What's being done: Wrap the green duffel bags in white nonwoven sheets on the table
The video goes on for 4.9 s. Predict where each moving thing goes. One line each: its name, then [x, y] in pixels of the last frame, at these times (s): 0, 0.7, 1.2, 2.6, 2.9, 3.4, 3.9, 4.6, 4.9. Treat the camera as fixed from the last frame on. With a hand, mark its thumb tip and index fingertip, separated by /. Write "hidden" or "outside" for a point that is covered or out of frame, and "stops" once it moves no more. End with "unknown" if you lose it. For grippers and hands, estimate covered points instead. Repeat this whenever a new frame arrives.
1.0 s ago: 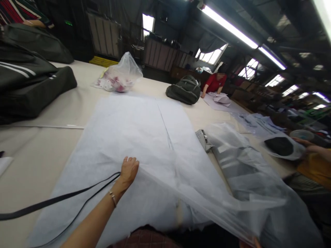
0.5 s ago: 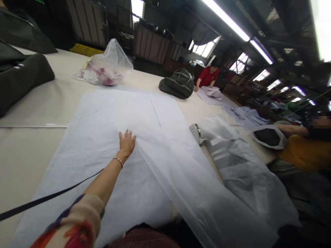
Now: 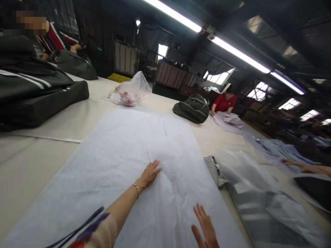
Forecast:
thin white nonwoven sheet: [168, 200] [151, 170] [146, 175] [137, 150] [135, 147] [134, 146] [134, 142] [136, 145] [148, 155]
left hand: [155, 172]/[162, 169] [156, 177]/[155, 162] [146, 192]/[145, 176] [149, 146]/[148, 144] [147, 146]/[147, 146] [147, 143]/[148, 144] [149, 144]/[150, 144] stops
right hand: [187, 218]/[188, 202] [171, 193]/[174, 181] [172, 192]/[175, 180] [161, 134]/[161, 133] [159, 128]/[159, 127] [148, 123]/[149, 124] [151, 121]/[154, 118] [166, 145]/[167, 137] [167, 149]/[167, 144]

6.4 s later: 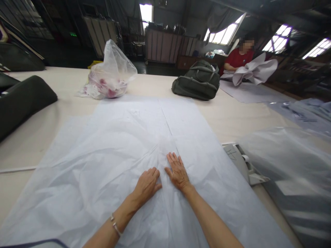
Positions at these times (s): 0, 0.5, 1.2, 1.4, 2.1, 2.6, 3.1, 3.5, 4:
left hand: [160, 183]/[159, 179] [156, 177]/[154, 179] [158, 166]/[158, 163] [161, 165]/[164, 159] [161, 158]/[159, 146] [161, 157]/[159, 145] [162, 158]/[162, 147] [162, 158]/[161, 147] [161, 156]/[160, 146]
right hand: [166, 168]/[167, 155] [169, 167]/[170, 154] [166, 168]/[167, 158] [165, 168]/[166, 158] [163, 166]/[165, 155] [162, 169]/[163, 156] [163, 168]/[163, 156] [165, 173]/[164, 159] [231, 180]/[223, 175]

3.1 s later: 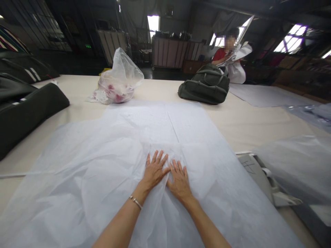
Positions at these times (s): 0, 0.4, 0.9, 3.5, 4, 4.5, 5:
right hand: [169, 178]/[169, 164] [172, 185]/[170, 168] [253, 202]/[242, 194] unknown

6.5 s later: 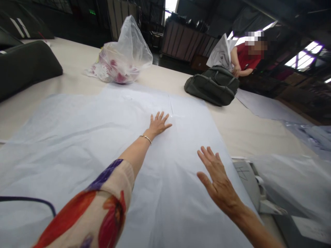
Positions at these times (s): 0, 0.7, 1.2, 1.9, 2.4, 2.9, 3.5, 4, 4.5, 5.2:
thin white nonwoven sheet: [153, 179] [141, 207] [144, 203] [142, 197] [145, 187] [147, 176] [140, 173] stops
left hand: [170, 124]/[167, 115] outside outside outside [143, 245]/[150, 225] [149, 227]/[155, 203] [148, 225]/[152, 202] [149, 227]/[152, 203] [152, 229]/[155, 206] [153, 235]/[155, 206]
right hand: [198, 173]/[199, 154] [163, 247]/[166, 217] outside outside outside unknown

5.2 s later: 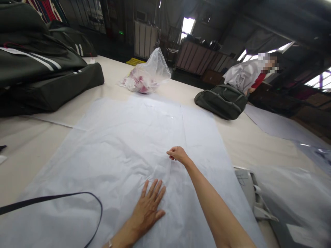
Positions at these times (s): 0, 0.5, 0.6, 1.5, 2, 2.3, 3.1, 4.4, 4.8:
thin white nonwoven sheet: [147, 169] [147, 169] [147, 169] [147, 169] [151, 184] [150, 192] [154, 200] [155, 194] [155, 197]
left hand: [163, 211]/[166, 189] [163, 211]/[166, 188] [163, 211]/[166, 188] [174, 176]/[172, 162] outside outside unknown
right hand: [168, 154]/[170, 157] [170, 155]/[175, 153] [174, 155]/[178, 153] [200, 244]/[202, 220] outside outside outside outside outside

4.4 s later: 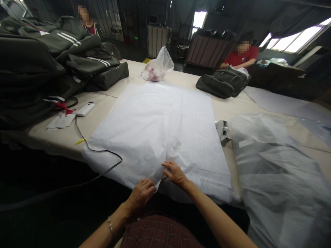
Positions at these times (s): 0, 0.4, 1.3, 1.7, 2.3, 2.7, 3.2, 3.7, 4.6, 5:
thin white nonwoven sheet: [160, 138] [160, 139] [157, 138] [156, 134] [161, 138] [165, 134] [164, 136] [165, 137] [163, 134] [167, 133]
left hand: [153, 191]/[156, 191] [154, 171]/[158, 168] [157, 162]/[160, 159] [157, 164]/[158, 162] [161, 152]/[163, 148] [158, 157]/[160, 157] [155, 148]/[155, 149] [158, 152]/[161, 146] [154, 142]/[152, 137] [153, 140]/[151, 136]
right hand: [165, 172]/[161, 165] [163, 169]/[161, 165] [175, 145]/[175, 138] [160, 141]/[160, 135] [163, 159]/[163, 149] [171, 159]/[170, 151] [166, 160]/[167, 150] [169, 150]/[168, 143] [161, 153]/[160, 143] [171, 142]/[168, 141]

